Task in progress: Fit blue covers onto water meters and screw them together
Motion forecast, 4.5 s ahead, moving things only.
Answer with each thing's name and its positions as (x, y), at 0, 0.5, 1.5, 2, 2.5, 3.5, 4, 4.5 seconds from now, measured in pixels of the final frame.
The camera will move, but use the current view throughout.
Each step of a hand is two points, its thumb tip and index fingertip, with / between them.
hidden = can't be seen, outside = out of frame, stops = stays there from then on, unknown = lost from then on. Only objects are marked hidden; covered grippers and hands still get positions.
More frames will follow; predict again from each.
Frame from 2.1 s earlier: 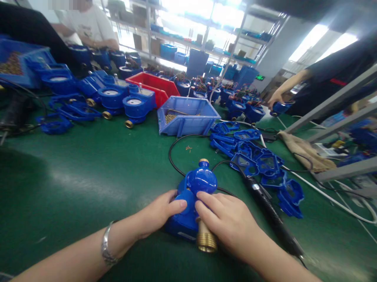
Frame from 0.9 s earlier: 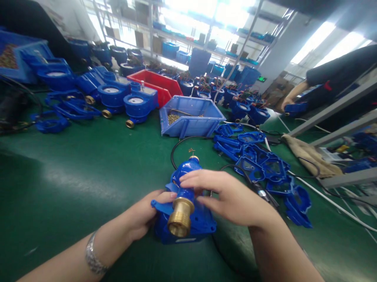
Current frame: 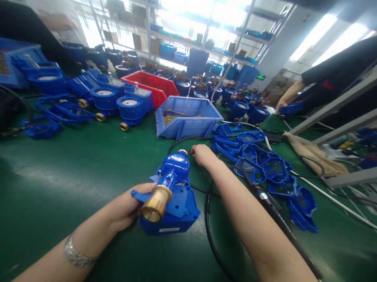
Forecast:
right hand: (189, 156)/(191, 152) (187, 155)/(189, 153) (190, 188)/(186, 191) (199, 194)/(194, 194) (190, 184)/(186, 184) (199, 206)/(203, 216) (198, 166)/(194, 166) (185, 150)/(189, 150)

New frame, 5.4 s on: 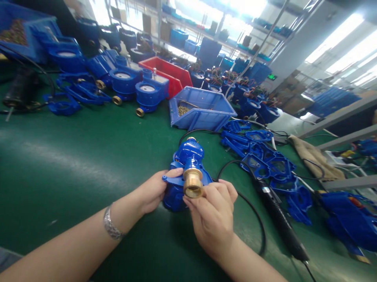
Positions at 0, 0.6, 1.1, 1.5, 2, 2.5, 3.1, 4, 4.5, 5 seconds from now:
blue water meter with brass fittings: (188, 174) (192, 186) (198, 193) (197, 193) (201, 194) (201, 199) (201, 197) (200, 197) (202, 199) (200, 197)
black electric screwdriver: (280, 218) (278, 215) outside (355, 157) (276, 149) (283, 157) (308, 160) (325, 203) (318, 210) outside
left hand: (185, 170)/(191, 176) (190, 181)/(192, 186) (195, 186)/(200, 191) (194, 187)/(199, 190) (200, 189)/(202, 188) (201, 196)/(197, 190) (200, 196)/(203, 192) (198, 197)/(195, 189) (199, 197)/(196, 188) (199, 198)/(199, 194)
right hand: (190, 194)/(187, 202) (272, 208)/(279, 198) outside (306, 155)/(326, 140) (240, 158)/(249, 145) (241, 165)/(252, 156) (266, 166)/(277, 145) (273, 205)/(286, 189) (275, 210)/(286, 188) (365, 218)/outside

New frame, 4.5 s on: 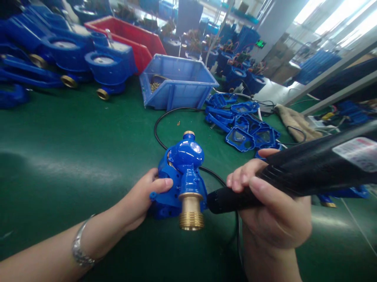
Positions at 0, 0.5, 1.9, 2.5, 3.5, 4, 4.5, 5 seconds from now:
blue water meter with brass fittings: (184, 180) (175, 184) hidden (171, 175) (179, 188) stops
black electric screwdriver: (300, 172) hidden hidden (221, 176) hidden hidden hidden hidden

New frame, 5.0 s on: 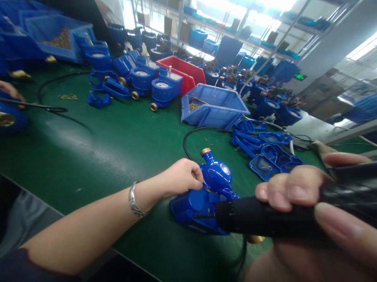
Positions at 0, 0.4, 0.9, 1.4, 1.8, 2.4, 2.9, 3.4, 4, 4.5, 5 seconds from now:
blue water meter with brass fittings: (207, 196) (207, 196) (205, 195) (202, 194) (201, 194) (200, 191) (201, 194) (221, 207) (232, 212) (226, 207) (239, 204)
black electric screwdriver: (312, 208) (320, 194) (300, 160) (295, 155) (282, 138) (265, 151) (277, 148) outside (294, 226) (306, 241) (306, 241)
left hand: (200, 186)/(202, 186) (201, 184)/(204, 186) (204, 195)/(203, 178) (203, 197)/(204, 177) (204, 198)/(204, 177) (205, 200)/(201, 177) (205, 203)/(201, 180) (214, 204)/(201, 182) (197, 203)/(219, 205) (206, 198)/(220, 202) (222, 201)/(218, 179)
right hand: (317, 203)/(337, 157) (344, 173)/outside (278, 146)/(309, 130) (275, 138)/(302, 128) (243, 137)/(269, 128) (228, 152)/(248, 145) (227, 153)/(249, 144) outside (300, 224)/(301, 216) (224, 235)/(225, 198) (240, 220)/(225, 185)

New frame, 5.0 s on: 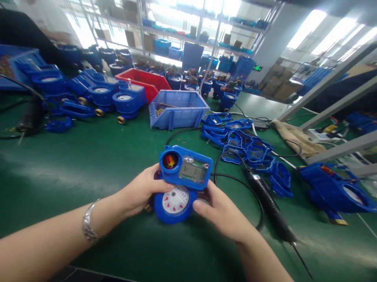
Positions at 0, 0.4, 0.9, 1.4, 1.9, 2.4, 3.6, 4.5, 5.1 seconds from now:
blue water meter with brass fittings: (181, 184) (175, 192) (175, 189) (184, 186) (182, 193) (181, 198) (180, 198) (190, 191) (192, 191)
left hand: (179, 187)/(182, 170) (175, 188)/(178, 178) (157, 189)/(175, 180) (161, 222)/(184, 188) (169, 239)/(184, 193) (169, 242)/(188, 208) (177, 236)/(177, 207) (177, 169)/(183, 169) (177, 174)/(177, 170)
right hand: (194, 198)/(186, 174) (184, 189)/(189, 168) (179, 183)/(195, 153) (189, 179)/(212, 161) (212, 190)/(216, 171) (161, 230)/(184, 199) (165, 229)/(180, 202) (207, 182)/(212, 168) (206, 189)/(203, 174)

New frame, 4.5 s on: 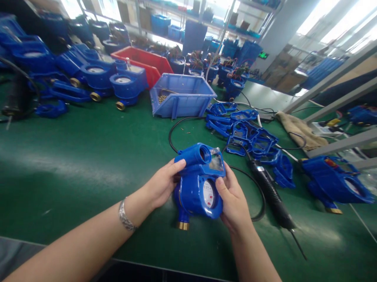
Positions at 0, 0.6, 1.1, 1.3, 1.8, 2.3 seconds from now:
blue water meter with brass fittings: (199, 183) (200, 183) (195, 187) (197, 186) (197, 188) (200, 196)
left hand: (186, 160)/(191, 160) (187, 165)/(185, 162) (183, 163)/(181, 162) (184, 163)/(181, 162) (186, 166)/(183, 163) (187, 180)/(185, 160)
right hand: (218, 174)/(220, 160) (216, 181)/(211, 166) (213, 188)/(205, 171) (213, 188)/(206, 170) (212, 191)/(205, 175) (218, 178)/(201, 178)

